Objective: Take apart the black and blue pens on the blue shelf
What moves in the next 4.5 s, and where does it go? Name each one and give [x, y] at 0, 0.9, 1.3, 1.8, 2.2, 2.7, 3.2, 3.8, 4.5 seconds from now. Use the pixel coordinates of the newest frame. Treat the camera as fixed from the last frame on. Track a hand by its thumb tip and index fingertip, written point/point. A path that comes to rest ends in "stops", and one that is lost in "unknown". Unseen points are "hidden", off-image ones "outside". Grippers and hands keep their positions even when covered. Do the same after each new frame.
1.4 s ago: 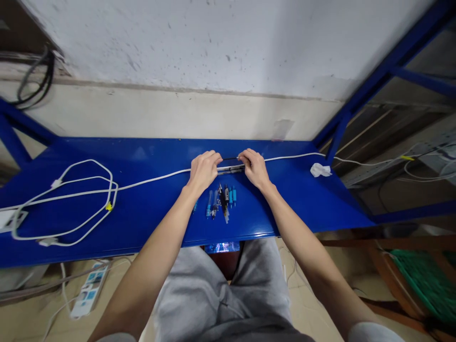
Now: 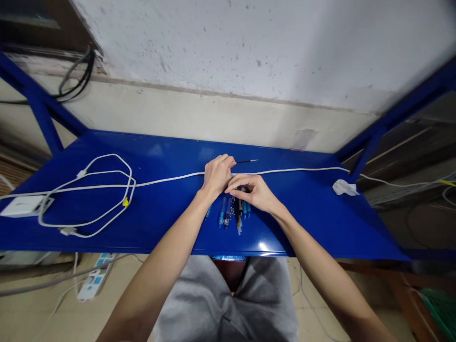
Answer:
black ink refill: [244, 161] [237, 150] [235, 147] [236, 147] [232, 147] [236, 147] [239, 150] [247, 153] [238, 148]
left hand: [228, 162]/[234, 169] [223, 160]/[232, 163] [223, 155]/[230, 160] [226, 155]/[231, 162] [224, 155]/[230, 161] [227, 156]/[231, 163] [230, 157]/[234, 164] [237, 158]/[239, 167] [228, 155]/[232, 164]
right hand: [229, 193]/[226, 194] [229, 203]/[232, 204] [231, 204]/[231, 207] [231, 205]/[230, 208] [235, 192]/[230, 191] [265, 200]/[257, 198] [262, 195]/[258, 197] [256, 168]/[255, 159] [249, 229]/[254, 191]

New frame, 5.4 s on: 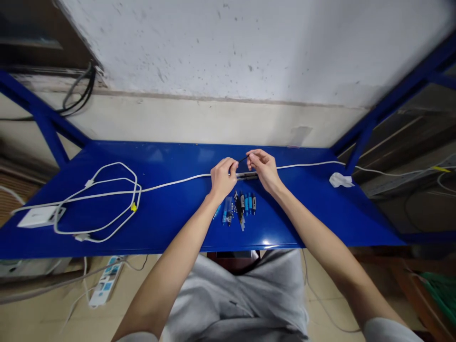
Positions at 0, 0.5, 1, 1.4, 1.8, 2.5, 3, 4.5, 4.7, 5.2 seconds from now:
clear pen barrel: hidden hidden [205, 186] [212, 205] [217, 207] stops
black ink refill: [242, 160] [259, 156] [256, 168] [248, 178] [241, 184] [240, 195] [243, 209] hidden hidden hidden
clear-barreled black pen: [245, 178] [245, 178] [245, 178] [245, 178] [245, 178] [245, 178] [245, 178] [241, 166] [240, 165] [238, 165]
left hand: [236, 162]/[238, 170] [233, 158]/[238, 157] [211, 184]/[211, 172] [217, 193]/[214, 195] [224, 162]/[224, 166] [219, 162]/[221, 168] [220, 163]/[221, 169] [238, 168]/[235, 167] [236, 165]/[231, 169] [230, 163]/[228, 172]
right hand: [250, 154]/[247, 153] [269, 149]/[266, 155] [261, 153]/[255, 157] [243, 168]/[241, 161] [235, 180]/[237, 175] [232, 187]/[234, 182] [233, 201]/[235, 193] [247, 166]/[243, 169] stops

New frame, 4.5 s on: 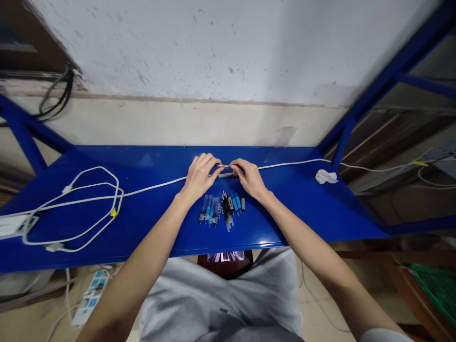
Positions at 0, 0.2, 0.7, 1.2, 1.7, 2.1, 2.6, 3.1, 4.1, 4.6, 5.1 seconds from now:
clear-barreled black pen: [225, 166] [224, 164] [221, 164] [221, 167] [219, 168] [221, 167] [218, 166] [220, 167] [208, 172] stops
left hand: [223, 169]/[222, 167] [222, 165]/[218, 170] [216, 164]/[215, 173] [216, 163]/[211, 177] [215, 163]/[211, 177] [225, 166]/[215, 174] [219, 166]/[222, 168] [225, 170]/[225, 171] [218, 167]/[220, 172] stops
right hand: [232, 165]/[229, 169] [233, 163]/[231, 167] [230, 166]/[229, 165] [230, 165]/[230, 169] [228, 169]/[229, 168] [229, 168]/[231, 168] [230, 167]/[229, 168] [228, 170]/[226, 172] [215, 188]/[224, 195] [216, 193]/[216, 199] [220, 195]/[218, 202]

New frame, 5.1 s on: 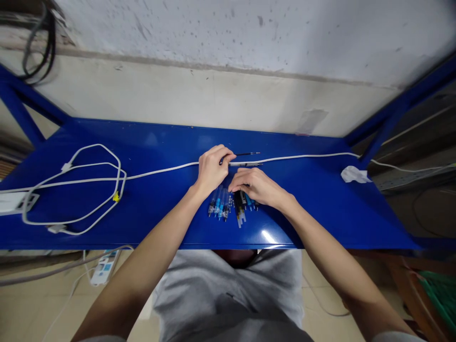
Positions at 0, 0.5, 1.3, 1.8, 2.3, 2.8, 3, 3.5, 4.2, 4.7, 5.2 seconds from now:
clear-barreled black pen: [222, 161] [221, 159] [221, 159] [227, 161] [224, 161] [221, 160] [221, 158] [218, 155] [203, 190] [214, 177] [209, 183]
black ink refill: [245, 154] [244, 151] [242, 150] [243, 153] [245, 174] [246, 180] [245, 185] hidden hidden hidden hidden
black and gray pen grip: hidden hidden [273, 176] [265, 196] stops
clear-barreled gray-grip pen: [244, 165] [244, 165] [244, 165] [244, 165] [244, 165] [244, 165] [244, 165] [242, 162] [242, 158] [246, 152] [245, 157]
left hand: [231, 154]/[234, 160] [231, 153]/[232, 158] [231, 152]/[232, 159] [237, 155]/[238, 161] [232, 152]/[238, 149] [231, 150]/[236, 149] [231, 152]/[230, 153] [231, 146]/[225, 153] [217, 163]/[213, 170] [218, 160]/[216, 166] [213, 182]/[217, 177]
right hand: [233, 187]/[230, 194] [234, 186]/[232, 195] [264, 172]/[258, 165] [250, 148]/[250, 149] [245, 162]/[246, 171] [243, 166]/[244, 174] [239, 174]/[239, 170] [245, 165]/[244, 163] [252, 159]/[248, 160] [258, 151]/[252, 155] [256, 153]/[251, 158]

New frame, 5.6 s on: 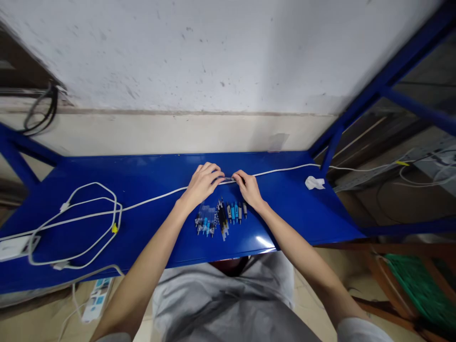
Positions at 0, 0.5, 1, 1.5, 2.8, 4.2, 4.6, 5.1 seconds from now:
clear-barreled gray-grip pen: [227, 179] [224, 177] [223, 178] [221, 180] [223, 179] [224, 177] [222, 179] [211, 181]
left hand: [223, 179]/[225, 174] [221, 178]/[220, 175] [217, 178]/[218, 184] [214, 179]/[215, 185] [217, 179]/[218, 186] [213, 178]/[224, 175] [222, 180]/[223, 180] [217, 177]/[218, 179]
right hand: [234, 175]/[232, 181] [230, 178]/[226, 177] [230, 177]/[227, 180] [228, 177]/[226, 180] [228, 179]/[226, 179] [237, 178]/[227, 179] [227, 182]/[225, 180] [232, 178]/[231, 179]

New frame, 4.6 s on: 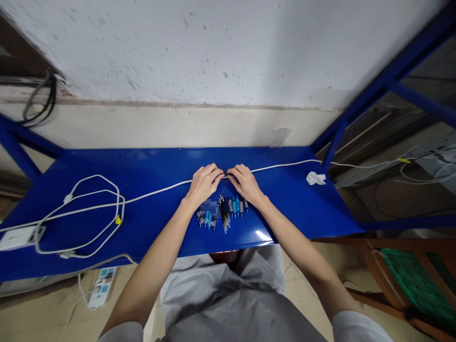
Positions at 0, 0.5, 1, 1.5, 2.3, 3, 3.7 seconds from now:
clear-barreled gray-grip pen: [223, 174] [212, 175] [208, 175] [204, 174] [202, 173] [208, 173] [212, 177]
dark ink refill: hidden [226, 173] [224, 171] [221, 170] [218, 168] [220, 165] [226, 169]
left hand: [223, 175]/[224, 174] [218, 172]/[219, 173] [216, 171]/[217, 173] [212, 169]/[214, 172] [209, 167]/[212, 169] [211, 168]/[214, 171] [220, 171]/[222, 173]
right hand: [229, 177]/[226, 175] [234, 173]/[232, 174] [235, 172]/[232, 173] [237, 171]/[234, 173] [217, 205]/[217, 209] [239, 178]/[238, 178] [231, 166]/[233, 165]

